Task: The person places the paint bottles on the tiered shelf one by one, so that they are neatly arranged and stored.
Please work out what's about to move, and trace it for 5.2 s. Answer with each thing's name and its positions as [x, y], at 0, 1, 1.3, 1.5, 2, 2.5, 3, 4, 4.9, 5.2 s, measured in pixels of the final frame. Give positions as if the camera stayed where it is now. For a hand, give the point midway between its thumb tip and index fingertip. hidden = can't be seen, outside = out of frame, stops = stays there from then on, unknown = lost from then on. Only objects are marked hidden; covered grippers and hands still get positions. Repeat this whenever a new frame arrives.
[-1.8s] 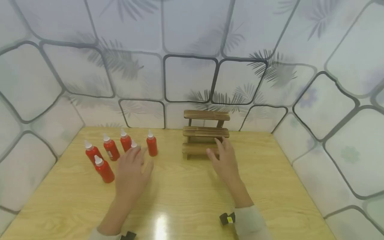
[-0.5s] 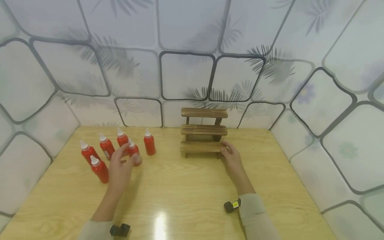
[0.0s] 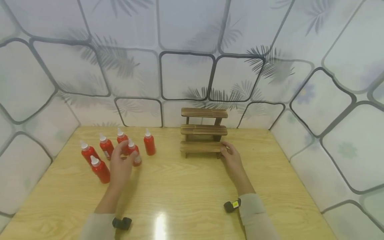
red paint bottle with white cap: [134, 153] [143, 151] [156, 143] [162, 141] [173, 130] [183, 115] [187, 107] [188, 101] stops
left hand: [132, 145] [143, 142] [156, 135] [162, 132] [173, 121] [183, 105] [187, 95] [184, 94] [150, 127] [146, 133]

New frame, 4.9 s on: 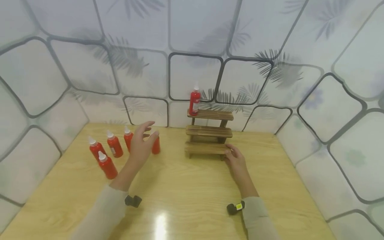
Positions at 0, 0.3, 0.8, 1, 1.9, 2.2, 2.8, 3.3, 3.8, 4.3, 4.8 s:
red paint bottle with white cap: [156, 145] [156, 145] [155, 143] [156, 143] [166, 139] [177, 134] [204, 119] [213, 110] [213, 106] [212, 104] [211, 103]
left hand: [157, 126] [153, 132] [155, 133] [156, 134] [165, 130] [177, 125] [206, 109] [214, 101] [215, 97] [213, 93] [213, 92]

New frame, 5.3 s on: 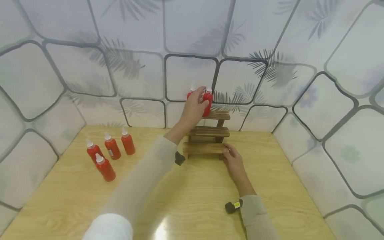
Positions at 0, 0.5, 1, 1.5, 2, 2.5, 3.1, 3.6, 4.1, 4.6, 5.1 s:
red paint bottle with white cap: [106, 169] [106, 169] [106, 169] [106, 169] [106, 169] [107, 169] [107, 169] [121, 160] [147, 153] [169, 143] [187, 135]
left hand: [206, 94] [178, 120] [148, 143] [109, 154] [100, 159] [103, 161] [104, 162] [118, 152] [146, 144] [169, 135] [187, 125]

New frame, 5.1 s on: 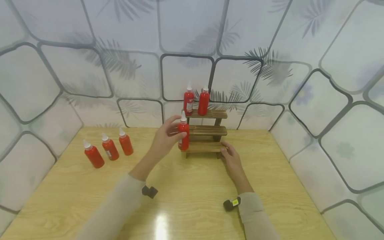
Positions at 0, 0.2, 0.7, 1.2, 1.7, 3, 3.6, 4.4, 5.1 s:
red paint bottle with white cap: [184, 135] [189, 132] [202, 123] [217, 114] [221, 106] [222, 102] stops
left hand: [184, 125] [190, 123] [204, 114] [220, 105] [223, 98] [224, 91] [216, 112] [158, 139] [95, 146]

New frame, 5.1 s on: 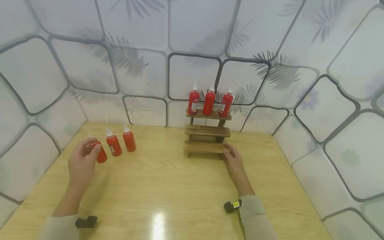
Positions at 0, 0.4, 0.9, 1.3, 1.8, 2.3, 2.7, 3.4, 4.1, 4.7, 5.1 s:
red paint bottle with white cap: [100, 153] [100, 153] [97, 150] [99, 150] [95, 150] [116, 146] [138, 144] [169, 133] [189, 122] [192, 120] [192, 119]
left hand: [99, 142] [89, 142] [94, 142] [96, 140] [90, 140] [114, 137] [137, 134] [170, 124] [189, 114] [194, 112] [194, 111]

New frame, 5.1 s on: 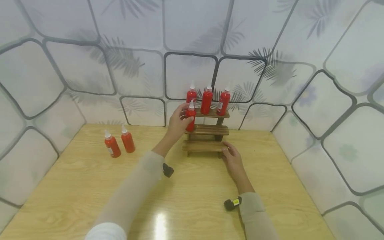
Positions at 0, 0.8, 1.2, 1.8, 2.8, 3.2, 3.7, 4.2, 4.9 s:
red paint bottle with white cap: [112, 145] [112, 145] [112, 145] [112, 145] [112, 145] [107, 143] [122, 141] [153, 142] [185, 136]
left hand: [192, 111] [171, 121] [135, 131] [106, 135] [110, 137] [105, 134] [121, 131] [153, 132] [187, 127]

